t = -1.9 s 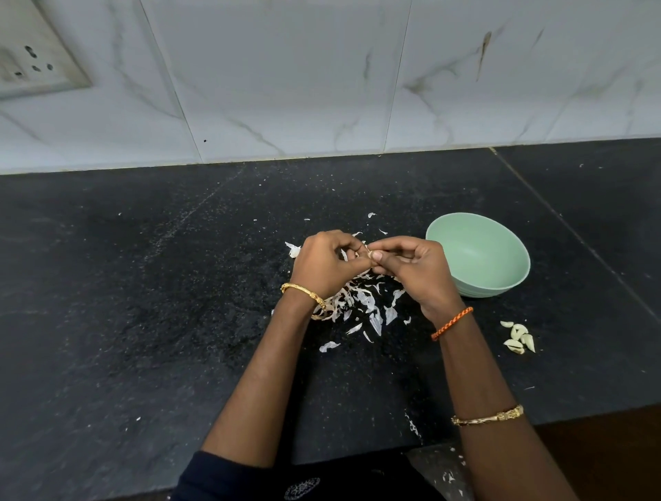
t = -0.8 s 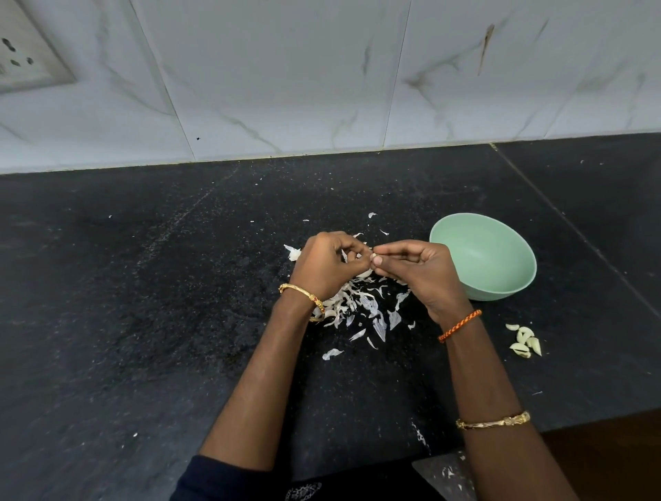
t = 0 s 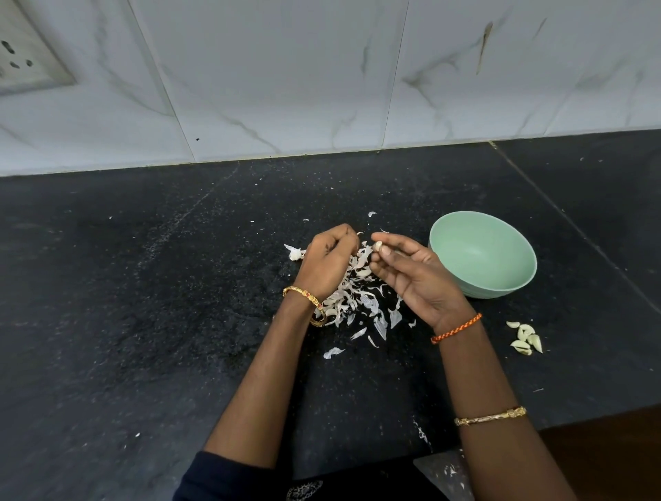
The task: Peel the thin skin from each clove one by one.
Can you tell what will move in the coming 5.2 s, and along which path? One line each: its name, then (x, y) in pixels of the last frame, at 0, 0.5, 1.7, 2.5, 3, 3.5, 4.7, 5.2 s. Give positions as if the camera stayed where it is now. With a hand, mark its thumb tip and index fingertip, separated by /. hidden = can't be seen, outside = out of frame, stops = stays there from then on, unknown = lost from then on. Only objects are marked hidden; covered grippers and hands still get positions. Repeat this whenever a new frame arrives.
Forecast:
small garlic clove: (377, 246) (379, 259) (538, 337) (540, 334) hidden hidden hidden hidden
left hand: (350, 239)/(355, 255) (371, 259)/(374, 252) (507, 347)/(506, 337) (501, 331)/(496, 355) (319, 263)/(324, 258) (314, 259)/(321, 255) (355, 247)/(355, 249) (366, 244)/(368, 250)
right hand: (381, 253)/(371, 237) (380, 263)/(381, 247) (544, 335)/(538, 329) (548, 326)/(555, 333) (363, 264)/(355, 262) (341, 259)/(332, 266) (359, 255)/(357, 245) (367, 253)/(367, 245)

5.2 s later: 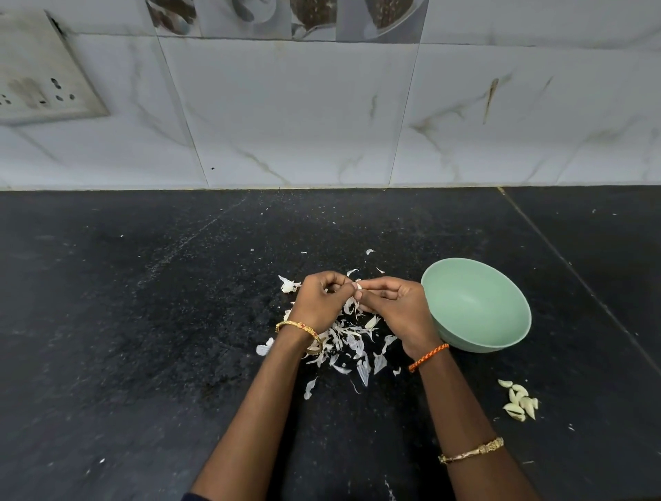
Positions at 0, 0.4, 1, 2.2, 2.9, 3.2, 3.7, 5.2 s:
small garlic clove: (357, 286) (361, 284) (357, 291) (357, 296) (362, 303) (361, 305) (361, 302) (354, 303)
left hand: (355, 284)/(356, 290) (360, 294)/(360, 297) (343, 286)/(345, 292) (351, 296)/(354, 296) (359, 301)/(357, 302) (359, 304)/(355, 302) (356, 308)/(354, 307) (349, 302)/(348, 305)
right hand: (354, 293)/(355, 285) (362, 289)/(357, 282) (359, 297)/(353, 288) (358, 300)/(354, 296) (361, 297)/(358, 301) (358, 300)/(356, 305) (356, 294)/(356, 300) (358, 305)/(354, 298)

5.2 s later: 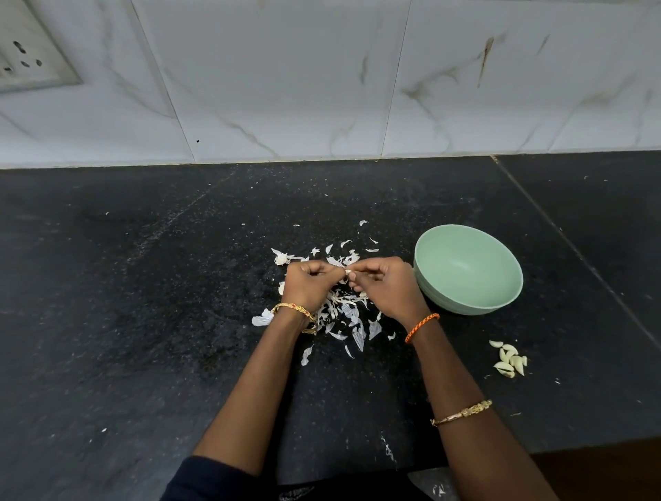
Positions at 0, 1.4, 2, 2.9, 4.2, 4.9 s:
small garlic clove: (348, 272) (348, 264) (364, 249) (356, 263) stops
left hand: (343, 271)/(342, 274) (343, 263)/(342, 270) (346, 250)/(337, 266) (351, 267)/(355, 262) (332, 258)/(330, 267) (355, 267)/(356, 265)
right hand: (352, 274)/(347, 267) (347, 266)/(343, 256) (365, 257)/(356, 245) (360, 264)/(356, 257) stops

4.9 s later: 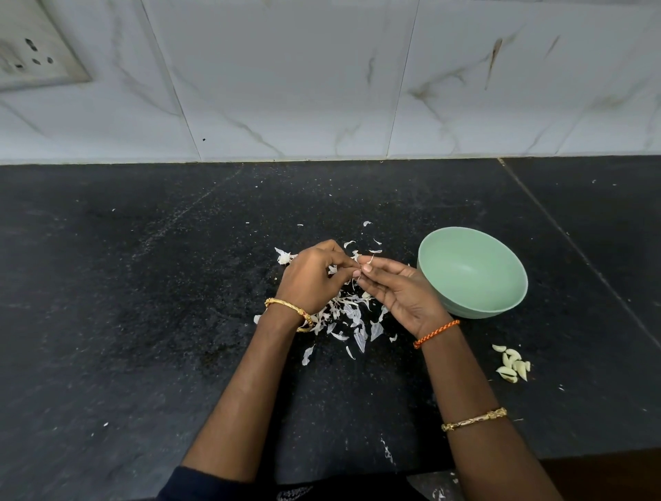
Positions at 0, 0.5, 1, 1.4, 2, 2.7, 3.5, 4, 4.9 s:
small garlic clove: (362, 268) (362, 273) (356, 273) (353, 267) (352, 264) (348, 263) (353, 255) (355, 260) (349, 265)
left hand: (358, 268)/(359, 266) (350, 272)/(355, 272) (340, 261)/(341, 277) (347, 255)/(344, 271) (347, 260)/(353, 259) (343, 257)/(345, 257) (344, 253)/(350, 252) (348, 261)/(352, 251) (348, 266)/(341, 245)
right hand: (363, 269)/(358, 260) (359, 278)/(354, 270) (358, 274)/(352, 265) (358, 272)/(359, 263) (351, 272)/(355, 260) (352, 268)/(350, 265) (356, 253)/(355, 257) (361, 250)/(362, 254) (350, 272)/(348, 261)

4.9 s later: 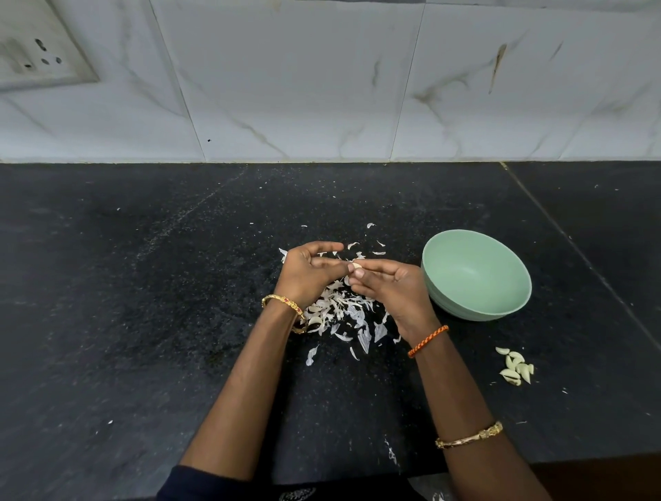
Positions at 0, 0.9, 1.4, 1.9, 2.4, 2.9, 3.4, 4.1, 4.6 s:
small garlic clove: (354, 267) (366, 288) (378, 311) (395, 332) (541, 370) (531, 366) (542, 370) stops
left hand: (353, 267)/(346, 246) (365, 282)/(368, 287) (368, 304)/(371, 304) (377, 330)/(383, 330) (509, 391)/(495, 350) (501, 378)/(499, 356) (380, 317)/(388, 312) (341, 285)/(350, 282) (350, 265)/(353, 271)
right hand: (354, 273)/(353, 262) (360, 295)/(363, 294) (384, 315)/(382, 316) (398, 335)/(396, 329) (551, 374)/(551, 365) (540, 372)/(529, 354) (409, 325)/(396, 324) (371, 293)/(370, 292) (372, 289)/(373, 272)

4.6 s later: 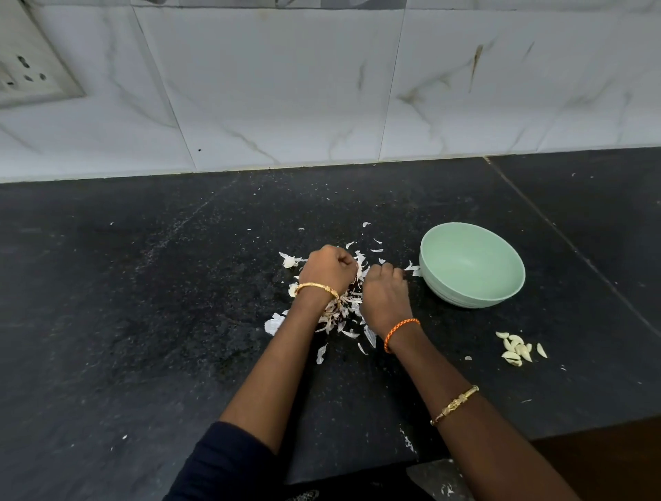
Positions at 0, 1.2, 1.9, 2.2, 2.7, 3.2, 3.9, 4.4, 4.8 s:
small garlic clove: hidden (347, 252) (348, 253) (342, 256) (362, 242) (355, 253) (355, 256) (349, 257) (363, 250)
left hand: (351, 264)/(354, 270) (342, 254)/(342, 254) (344, 250)/(342, 251) (340, 253)/(339, 258) (330, 249)/(333, 261) (350, 251)/(348, 252) (352, 255)/(354, 255) (346, 252)/(343, 264) (337, 263)/(326, 266)
right hand: (374, 285)/(373, 269) (347, 259)/(348, 249) (350, 257)/(346, 247) (344, 264)/(341, 256) (358, 248)/(356, 241) (358, 257)/(351, 248) (356, 260)/(353, 250) (349, 263)/(347, 252) (360, 257)/(359, 246)

